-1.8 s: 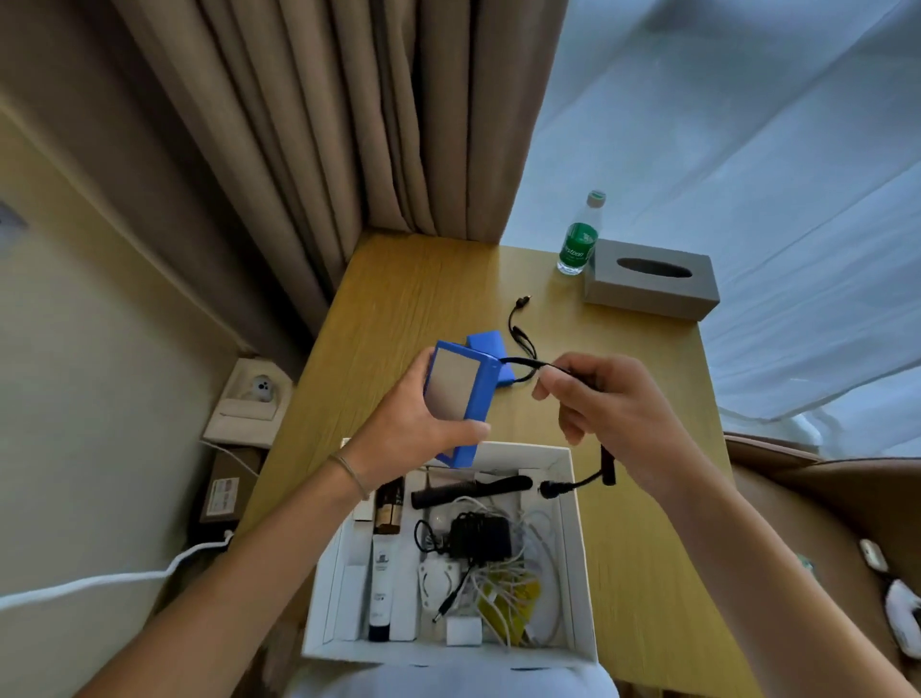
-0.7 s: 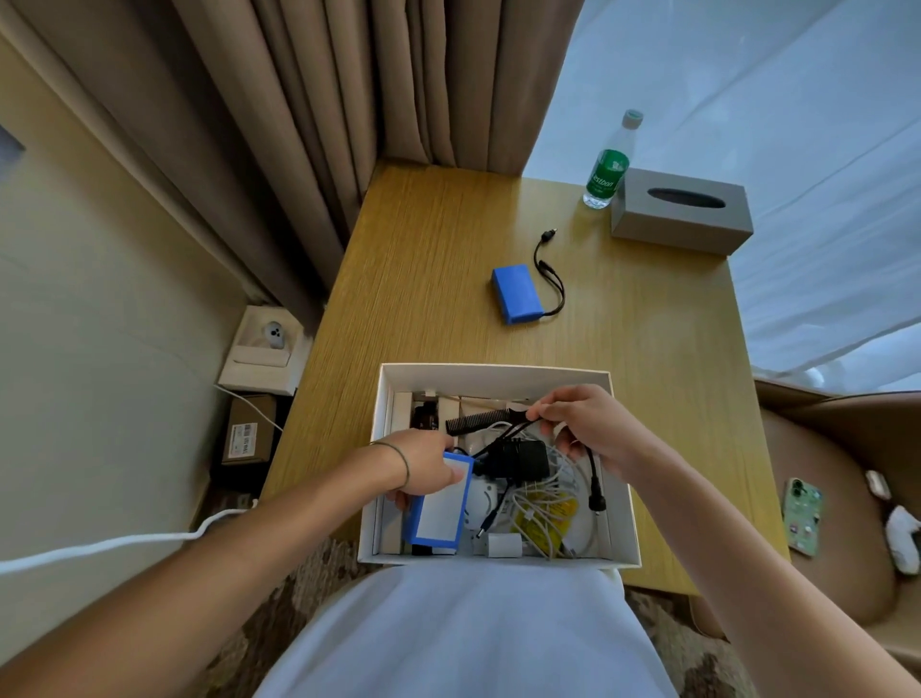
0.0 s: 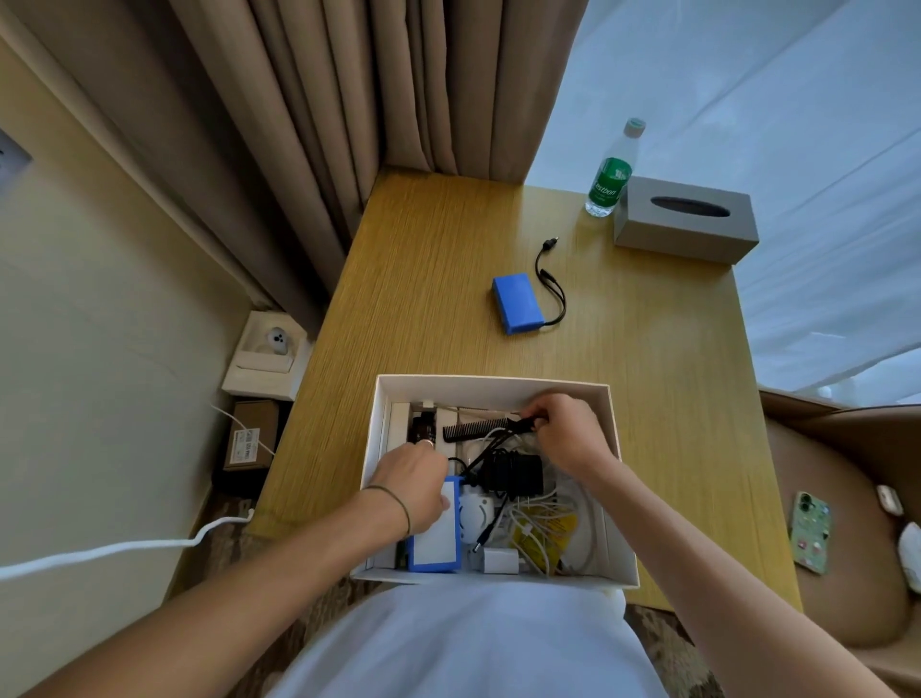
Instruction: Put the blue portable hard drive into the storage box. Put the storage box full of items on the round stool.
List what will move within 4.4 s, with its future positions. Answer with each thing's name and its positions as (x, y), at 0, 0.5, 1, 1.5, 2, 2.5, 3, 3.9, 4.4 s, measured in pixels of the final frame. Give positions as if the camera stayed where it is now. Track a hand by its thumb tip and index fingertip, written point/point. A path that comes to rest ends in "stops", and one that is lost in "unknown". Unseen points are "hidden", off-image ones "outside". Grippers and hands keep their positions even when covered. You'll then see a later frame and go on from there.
blue portable hard drive with cable: (517, 302) (517, 302) (517, 302) (524, 302) (528, 319) (563, 292) (505, 289) (511, 512) (550, 519)
left hand: (445, 491)/(425, 485) (480, 448)/(481, 440) (516, 315)/(531, 309) (493, 313)/(543, 283) (515, 329)/(534, 301) (568, 316)/(555, 266) (482, 240)/(525, 276) (528, 561)/(535, 476) (546, 541)/(552, 491)
right hand: (545, 424)/(524, 415) (542, 413)/(520, 405) (597, 318)/(579, 309) (588, 327)/(574, 315) (611, 326)/(597, 316) (590, 303)/(574, 234) (550, 260)/(535, 273) (543, 401)/(527, 398) (516, 431)/(501, 428)

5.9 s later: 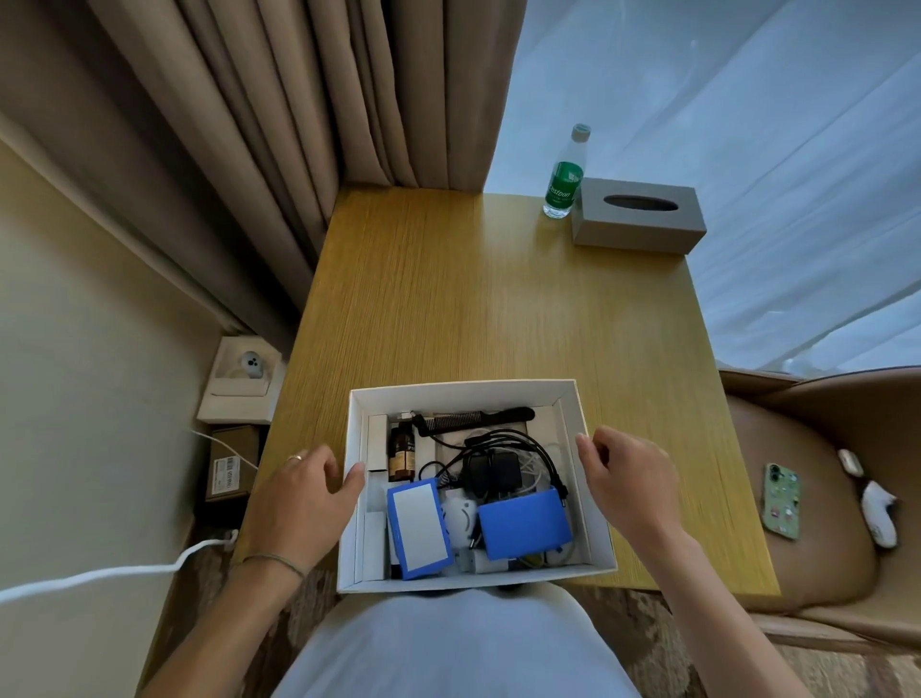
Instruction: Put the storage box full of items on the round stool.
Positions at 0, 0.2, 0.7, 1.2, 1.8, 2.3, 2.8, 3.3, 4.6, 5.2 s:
left hand: (362, 464)/(335, 490) (366, 471)/(337, 512) (376, 439)/(362, 477) (412, 375)/(395, 406) (490, 431)/(458, 455) outside outside unknown
right hand: (578, 437)/(599, 475) (575, 463)/(607, 495) (605, 446)/(628, 480) (645, 439)/(655, 482) (724, 667)/outside outside unknown

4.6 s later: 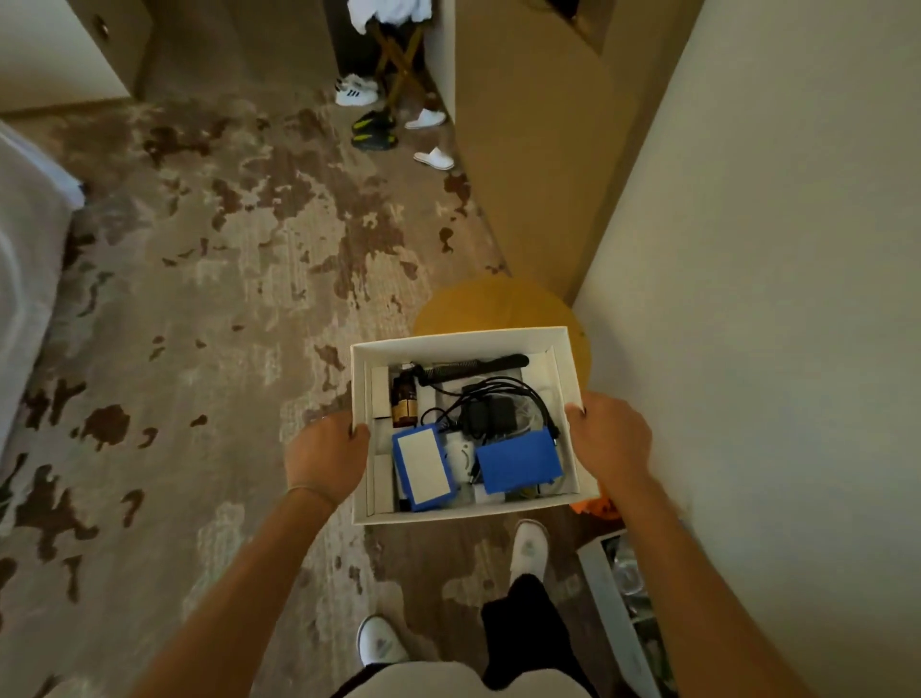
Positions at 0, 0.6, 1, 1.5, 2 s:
left hand: (357, 423)/(356, 451) (449, 328)/(445, 344) (446, 316)/(442, 328) stops
right hand: (575, 402)/(581, 428) (602, 321)/(614, 334) (576, 317)/(587, 325) (561, 319)/(572, 325) (559, 315)/(568, 321)

